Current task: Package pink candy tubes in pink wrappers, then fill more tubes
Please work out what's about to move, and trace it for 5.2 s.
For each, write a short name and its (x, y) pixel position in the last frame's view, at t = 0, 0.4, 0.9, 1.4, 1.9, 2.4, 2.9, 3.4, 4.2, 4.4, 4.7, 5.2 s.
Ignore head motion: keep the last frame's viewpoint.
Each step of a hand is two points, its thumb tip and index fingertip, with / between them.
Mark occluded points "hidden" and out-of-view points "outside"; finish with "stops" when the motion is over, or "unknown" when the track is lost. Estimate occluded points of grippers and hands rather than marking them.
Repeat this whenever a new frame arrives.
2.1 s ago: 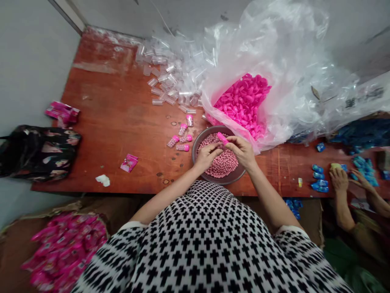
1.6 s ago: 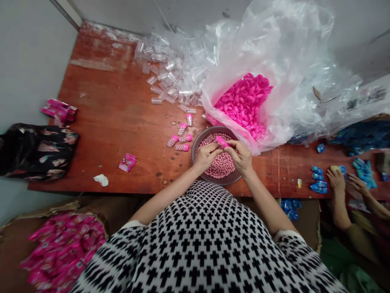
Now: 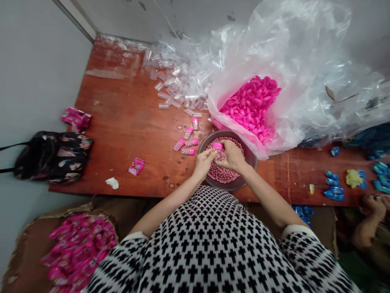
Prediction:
candy tube with pink cap: (215, 150) (195, 140) (192, 144) stops
clear candy tube: hidden hidden (211, 156) (219, 154) (215, 156) (219, 153) (228, 152) (223, 148) (224, 152) stops
pink tube cap: hidden hidden hidden hidden hidden (270, 135) (243, 148) (237, 148) (229, 150) stops
left hand: (219, 152)/(219, 154) (198, 142)/(199, 140) (204, 153)/(205, 146) (217, 155)/(219, 149) (221, 161)/(220, 151) (224, 152)/(224, 148) (233, 153)/(234, 148) (224, 151)/(225, 147) (226, 155)/(227, 149) (227, 156)/(229, 148) (226, 154)/(227, 147) (228, 157)/(230, 152)
right hand: (215, 159)/(218, 145) (219, 152)/(225, 136) (211, 156)/(214, 152) (223, 158)/(221, 152) (270, 134)/(268, 134) (270, 132)/(274, 126) (248, 150)/(249, 141) (239, 148)/(234, 140) (234, 156)/(228, 145) (234, 156)/(228, 146) (232, 155)/(225, 145) (229, 159)/(225, 153)

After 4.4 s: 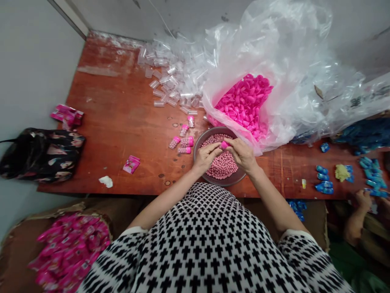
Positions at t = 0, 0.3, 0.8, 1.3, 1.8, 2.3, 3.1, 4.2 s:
clear candy tube: (220, 147) (219, 146) (219, 148) (220, 150) (213, 147) (185, 139) stops
pink tube cap: (224, 145) (222, 144) (223, 146) (225, 148) (217, 144) (189, 135) stops
left hand: (221, 150)/(223, 143) (220, 147)/(221, 142) (222, 150)/(224, 146) (220, 152)/(223, 147) (212, 146)/(215, 141) (188, 144)/(188, 139) (219, 153)/(220, 147) (217, 148)/(217, 146)
right hand: (228, 149)/(222, 139) (225, 148)/(219, 138) (223, 152)/(219, 146) (229, 149)/(223, 144) (220, 139)/(212, 143) (218, 144)/(221, 137) (221, 153)/(217, 149) (254, 119)/(257, 119)

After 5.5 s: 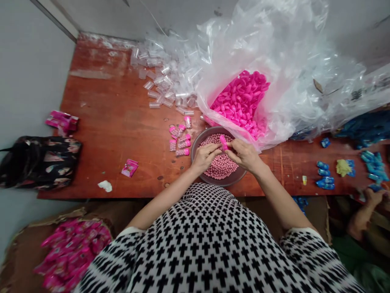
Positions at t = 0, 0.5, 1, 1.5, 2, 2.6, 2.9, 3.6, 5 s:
clear candy tube: (220, 147) (219, 150) (213, 147) (211, 146) (210, 149) (208, 149) (207, 148) (178, 136) (179, 133)
pink tube cap: (224, 142) (222, 147) (216, 142) (213, 141) (212, 144) (210, 145) (209, 143) (180, 128) (181, 128)
left hand: (221, 152)/(224, 147) (221, 154)/(223, 153) (215, 149)/(214, 144) (215, 148)/(214, 148) (213, 148)/(212, 152) (210, 150)/(211, 155) (207, 148)/(208, 151) (179, 141)/(179, 137) (203, 147)/(204, 140)
right hand: (226, 151)/(225, 150) (223, 154)/(215, 139) (211, 158)/(217, 136) (210, 157)/(212, 137) (208, 157)/(210, 138) (207, 160)/(205, 141) (204, 160)/(206, 136) (200, 143)/(198, 136) (208, 145)/(208, 145)

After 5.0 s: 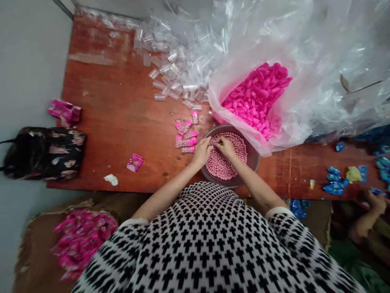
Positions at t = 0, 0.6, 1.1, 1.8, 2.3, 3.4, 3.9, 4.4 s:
clear candy tube: (214, 142) (228, 146) (229, 150) (224, 147) (222, 142) (227, 153) (224, 150) (215, 153)
pink tube cap: hidden hidden hidden (261, 116) (264, 108) (233, 152) (232, 150) (218, 149)
left hand: (211, 147)/(213, 138) (227, 150)/(229, 146) (234, 154)/(235, 149) (230, 147)/(230, 140) (228, 140)/(229, 137) (234, 159)/(237, 155) (227, 156)/(228, 150) (210, 152)/(214, 148)
right hand: (216, 144)/(216, 144) (233, 151)/(231, 143) (235, 157)/(234, 154) (264, 113)/(261, 111) (265, 106)/(265, 104) (237, 160)/(234, 155) (246, 154)/(241, 148) (213, 147)/(208, 150)

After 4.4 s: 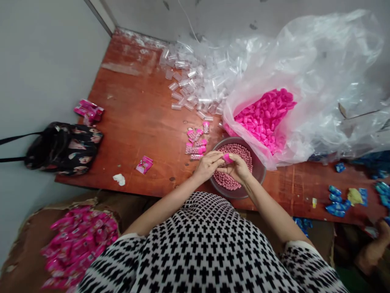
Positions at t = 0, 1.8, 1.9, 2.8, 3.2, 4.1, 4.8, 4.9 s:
clear candy tube: (224, 161) (214, 147) (214, 147) (214, 147) (214, 147) (214, 147) hidden hidden
pink tube cap: (227, 158) (210, 148) (210, 148) (210, 148) (210, 148) (210, 148) hidden hidden
clear plastic tube: hidden (189, 111) (190, 112) (181, 118) (159, 117) (161, 124) (214, 155) (221, 164)
clear plastic tube: hidden (203, 111) (202, 112) (199, 114) (192, 115) (172, 120) (227, 156) (234, 166)
left hand: (224, 160)/(228, 156) (196, 112)/(193, 110) (195, 111)/(194, 110) (189, 119)/(185, 118) (165, 117)/(160, 113) (172, 126)/(160, 112) (225, 166)/(221, 137) (230, 172)/(228, 142)
right hand: (227, 155)/(222, 158) (205, 113)/(207, 111) (203, 114)/(204, 112) (196, 115)/(198, 116) (175, 108)/(176, 109) (172, 129)/(174, 118) (227, 167)/(225, 145) (230, 179)/(225, 156)

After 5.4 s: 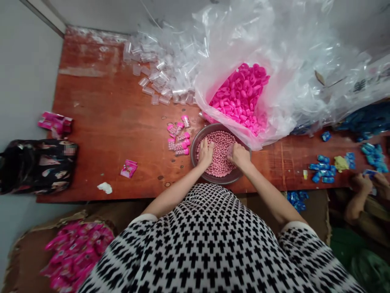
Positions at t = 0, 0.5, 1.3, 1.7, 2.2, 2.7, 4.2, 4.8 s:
clear plastic tube: (209, 146) (211, 143) (211, 147) (218, 149) (224, 149) (221, 142) (225, 146) (225, 150)
clear plastic tube: (231, 151) (216, 144) (217, 147) hidden hidden hidden hidden hidden
pink tube cap: hidden hidden hidden hidden hidden (252, 124) (236, 141) (230, 149)
left hand: (214, 143)/(210, 139) (214, 136)/(214, 140) (212, 148)/(213, 147) (218, 151)/(219, 147) (223, 150)/(224, 147) (222, 142)/(223, 140) (226, 148)/(229, 142) (228, 151)/(230, 150)
right hand: (228, 155)/(231, 148) (214, 146)/(214, 141) (215, 149)/(215, 146) (220, 156)/(217, 148) (225, 156)/(225, 153) (252, 121)/(252, 124) (233, 147)/(233, 137) (227, 155)/(224, 147)

